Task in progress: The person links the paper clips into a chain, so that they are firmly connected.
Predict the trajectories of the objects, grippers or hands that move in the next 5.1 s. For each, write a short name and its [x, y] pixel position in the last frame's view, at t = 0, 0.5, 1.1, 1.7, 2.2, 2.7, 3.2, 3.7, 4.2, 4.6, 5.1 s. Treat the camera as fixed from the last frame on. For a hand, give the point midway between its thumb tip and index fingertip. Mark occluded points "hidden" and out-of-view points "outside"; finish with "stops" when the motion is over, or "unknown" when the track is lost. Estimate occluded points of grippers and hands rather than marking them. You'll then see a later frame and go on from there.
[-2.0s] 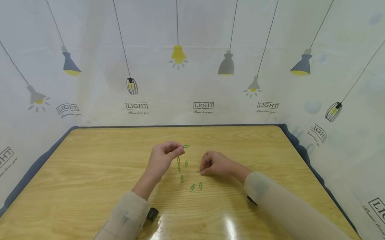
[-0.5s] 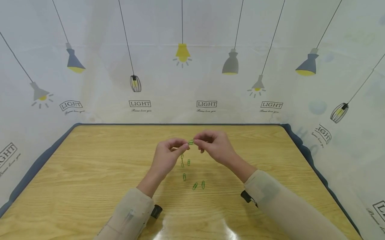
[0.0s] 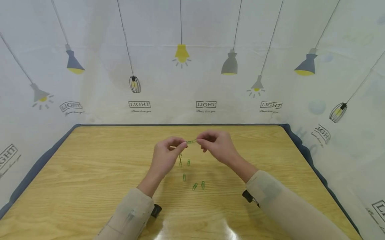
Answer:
green paper clip chain: [180, 159] [188, 159] [187, 159] [185, 159] [183, 160] [182, 162] [180, 164] stops
green paper clip: [194, 141] [195, 140] [195, 141] [193, 141] [190, 143] [190, 146] [188, 149] [188, 148] hidden hidden hidden
green paper clip: [203, 185] [203, 185] [203, 185] [203, 185] [203, 185] [203, 185] [203, 186] [197, 145] [189, 147] stops
right hand: [198, 140] [197, 139] [196, 140] [197, 150] [200, 169] [202, 181] [205, 183] [197, 144] [191, 145] [192, 146] [193, 148]

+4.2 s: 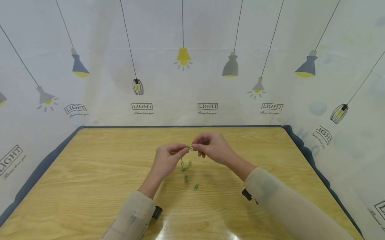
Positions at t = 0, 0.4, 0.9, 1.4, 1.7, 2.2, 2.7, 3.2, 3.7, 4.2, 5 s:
green paper clip chain: [182, 164] [182, 164] [181, 164] [180, 164] [183, 164] [191, 163] [184, 164] stops
green paper clip: [196, 187] [196, 187] [196, 187] [196, 187] [196, 187] [196, 187] [196, 187] [196, 187] [197, 188] [201, 176] [192, 149]
right hand: [193, 146] [194, 147] [195, 149] [197, 149] [198, 147] [194, 145] [195, 160] [196, 182] [199, 182] [201, 171] [196, 146]

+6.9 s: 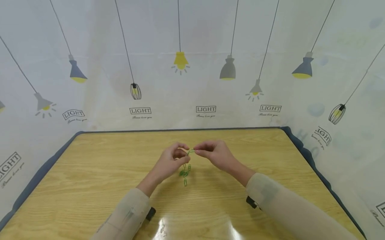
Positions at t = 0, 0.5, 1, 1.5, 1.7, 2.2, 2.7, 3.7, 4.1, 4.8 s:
green paper clip: [189, 168] [189, 168] [189, 168] [189, 168] [189, 168] [189, 168] [189, 169] [203, 149] [191, 146] [190, 148]
right hand: [195, 149] [194, 150] [192, 152] [189, 161] [191, 163] [191, 163] [192, 164] [203, 144] [194, 144] [193, 147]

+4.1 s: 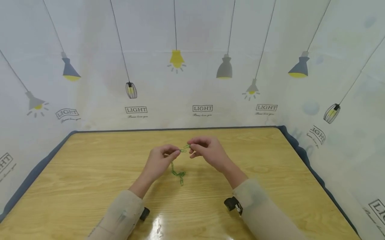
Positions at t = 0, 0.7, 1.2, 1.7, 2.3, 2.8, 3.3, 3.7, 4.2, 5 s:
green paper clip: [188, 146] [186, 148] [184, 150] [185, 151] [186, 152] [188, 149] [187, 151] [186, 149] [182, 146] [179, 142]
left hand: [182, 149] [181, 149] [182, 150] [182, 150] [181, 150] [184, 148] [186, 149] [184, 148] [181, 145] [180, 142]
right hand: [190, 144] [189, 147] [187, 148] [189, 149] [190, 150] [192, 148] [190, 149] [189, 149] [190, 153] [182, 179]

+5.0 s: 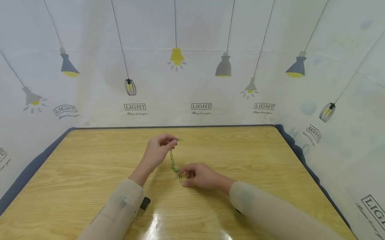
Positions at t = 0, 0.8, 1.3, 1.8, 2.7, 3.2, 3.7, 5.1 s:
green paper clip: [180, 179] [181, 182] [181, 181] [189, 155] [185, 141] [185, 142] [186, 144] [198, 139]
left hand: [179, 139] [179, 140] [179, 140] [180, 140] [183, 141] [182, 140] [183, 142] [186, 143]
right hand: [181, 177] [182, 177] [185, 178] [191, 153] [187, 140] [188, 141] [189, 142] [200, 138]

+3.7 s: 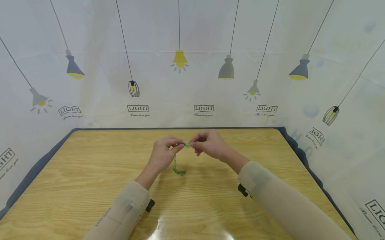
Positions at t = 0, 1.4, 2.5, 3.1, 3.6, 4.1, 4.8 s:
green paper clip chain: [175, 167] [179, 165] [197, 144] [207, 143] [206, 141] [204, 143] [201, 161]
green paper clip: [188, 145] [200, 141] [225, 138] [240, 137] [241, 139] [238, 142] hidden
left hand: [186, 143] [188, 144] [182, 147] [176, 147] [170, 141] [168, 136] [194, 135]
right hand: [191, 144] [202, 140] [227, 138] [240, 138] [242, 139] [239, 142] [218, 136]

